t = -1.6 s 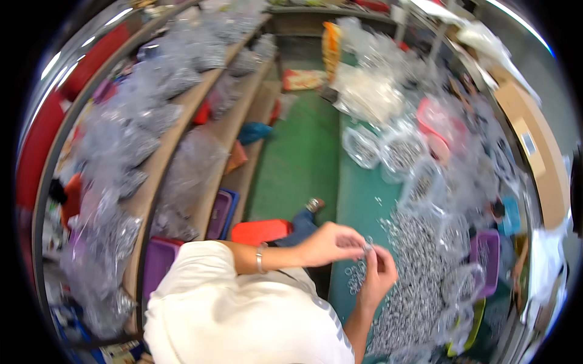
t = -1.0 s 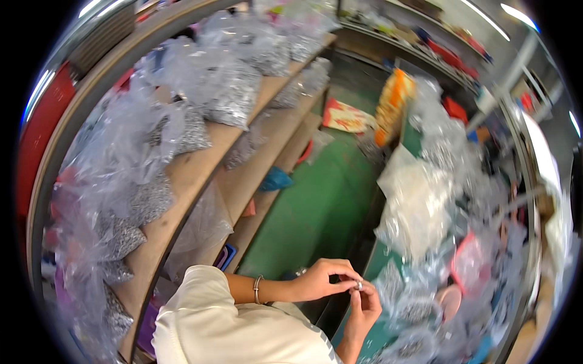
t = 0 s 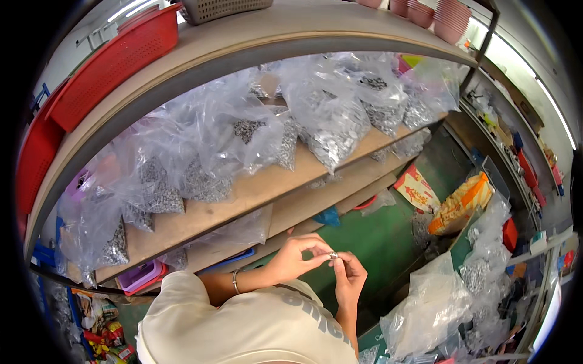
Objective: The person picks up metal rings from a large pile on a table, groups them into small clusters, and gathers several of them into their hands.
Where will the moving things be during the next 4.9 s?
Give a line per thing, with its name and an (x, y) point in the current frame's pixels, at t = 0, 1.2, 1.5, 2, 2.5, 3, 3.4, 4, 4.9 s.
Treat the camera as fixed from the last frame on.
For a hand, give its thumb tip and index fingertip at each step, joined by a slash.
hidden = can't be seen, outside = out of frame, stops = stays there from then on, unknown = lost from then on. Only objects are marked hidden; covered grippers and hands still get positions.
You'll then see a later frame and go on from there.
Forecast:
small silver metal ring: (333, 256) (341, 204) (345, 207) (330, 181) hidden hidden hidden hidden hidden
left hand: (327, 258)/(330, 254) (336, 204)/(340, 201) (342, 207)/(343, 206) (329, 183)/(331, 180) (323, 163)/(320, 158) (341, 205)/(344, 202) (345, 267)/(348, 266) (293, 271)/(292, 270) (245, 291)/(243, 291)
right hand: (334, 259)/(331, 255) (354, 190)/(353, 187) (342, 242)/(341, 239) (301, 276)/(305, 274) (302, 278)/(305, 278) (309, 289)/(312, 288) (321, 326)/(329, 325) outside outside

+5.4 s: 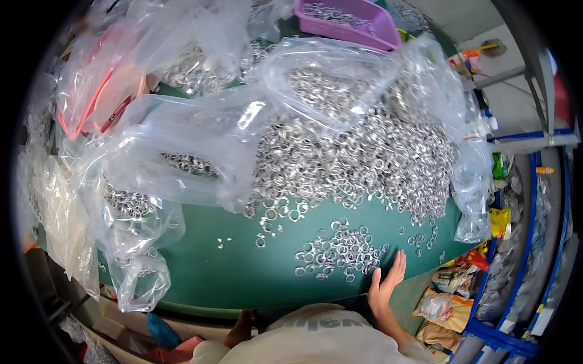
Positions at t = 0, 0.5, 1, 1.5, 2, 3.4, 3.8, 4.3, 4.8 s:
silver metal ring: hidden (411, 238) (411, 238) (411, 238) (411, 238) (410, 237) (423, 242) hidden hidden
left hand: (252, 305)/(255, 306) (239, 293)/(242, 294) (236, 303)/(237, 304) (233, 278)/(234, 279) (236, 280)/(235, 279) (345, 265)/(349, 260) (343, 265)/(347, 259) (340, 254)/(345, 243) (323, 257)/(323, 249)
right hand: (373, 269)/(394, 252) (358, 270)/(359, 268) (328, 281)/(330, 282) (335, 258)/(338, 256) (367, 287)/(362, 283) (406, 237)/(410, 231) (415, 243)/(415, 237) (372, 239)/(374, 232) (366, 251)/(368, 243)

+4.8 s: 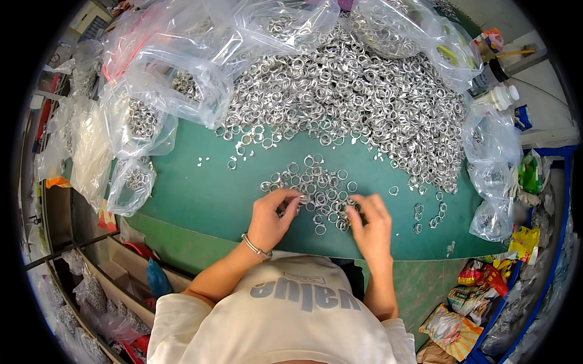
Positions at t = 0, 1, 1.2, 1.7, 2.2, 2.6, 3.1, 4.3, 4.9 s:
silver metal ring with tabs: hidden hidden hidden (298, 209) (300, 211) (286, 216) stops
left hand: (297, 202)/(299, 193) (270, 201)/(273, 187) (272, 199)/(274, 187) (282, 208)/(288, 203) (284, 206)/(290, 208) (275, 194)/(282, 194) (258, 196)/(253, 184) (259, 209)/(263, 197) (261, 210)/(265, 197)
right hand: (348, 208)/(352, 198) (337, 204)/(341, 191) (316, 204)/(318, 193) (300, 216)/(300, 201) (302, 216)/(304, 214) (315, 211)/(312, 212) (313, 211)/(317, 207) (315, 201)/(307, 191) (313, 209)/(305, 205)

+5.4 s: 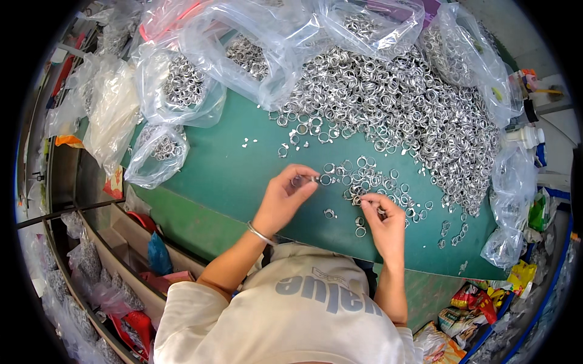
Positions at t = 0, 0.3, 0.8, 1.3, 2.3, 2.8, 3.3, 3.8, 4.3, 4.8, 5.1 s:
handful of silver rings: (301, 181) hidden hidden hidden (323, 198) hidden hidden hidden hidden hidden hidden
left hand: (313, 184)/(317, 178) (292, 177)/(295, 191) (333, 190)/(335, 174) (359, 169)/(362, 154) (324, 184)/(342, 185) (323, 191)/(338, 198) (344, 207)/(345, 199) (333, 195)/(335, 181) (341, 190)/(340, 179) (341, 193)/(347, 180) (381, 221)/(389, 213)
right hand: (361, 204)/(363, 196) (349, 189)/(352, 175) (367, 187)/(372, 175) (382, 167)/(385, 158) (377, 211)/(385, 199) (384, 212)/(389, 202) (380, 215)/(383, 207) (397, 207)/(400, 203) (417, 215)/(415, 213) (396, 230)/(403, 224) (398, 228)/(402, 225)

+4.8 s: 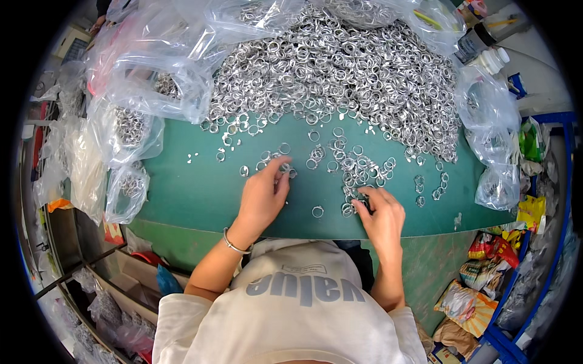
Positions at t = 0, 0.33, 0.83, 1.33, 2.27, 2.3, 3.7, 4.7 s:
handful of silver rings: hidden hidden (327, 213) (326, 203) (326, 185) (326, 189) (311, 206) hidden
left hand: (287, 178)/(289, 164) (340, 195)/(346, 184) (338, 192)/(343, 212) (327, 177)/(331, 163) (337, 186)/(339, 178) (338, 188)/(340, 180) (333, 206)/(334, 206) (334, 219)/(343, 206)
right hand: (362, 199)/(366, 192) (362, 196)/(366, 193) (358, 202)/(361, 194) (381, 187)/(385, 184) (365, 186)/(365, 183) (360, 186)/(358, 185) (340, 213)/(344, 211) (343, 215)/(348, 215)

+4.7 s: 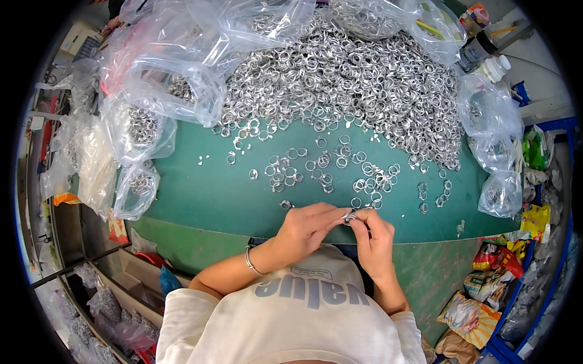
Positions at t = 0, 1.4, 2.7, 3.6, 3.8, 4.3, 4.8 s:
handful of silver rings: hidden (288, 217) (274, 218) hidden hidden hidden hidden
left hand: (339, 222)/(349, 209) (297, 209)/(307, 210) (291, 211)/(300, 210) (321, 218)/(322, 202) (316, 202)/(318, 186) (324, 165)/(325, 158) (340, 191)/(339, 181)
right hand: (348, 219)/(353, 219) (356, 192)/(364, 185) (335, 185)/(337, 176) (355, 194)/(360, 179) (366, 192)/(370, 180) (379, 195)/(384, 184) (367, 200)/(373, 195)

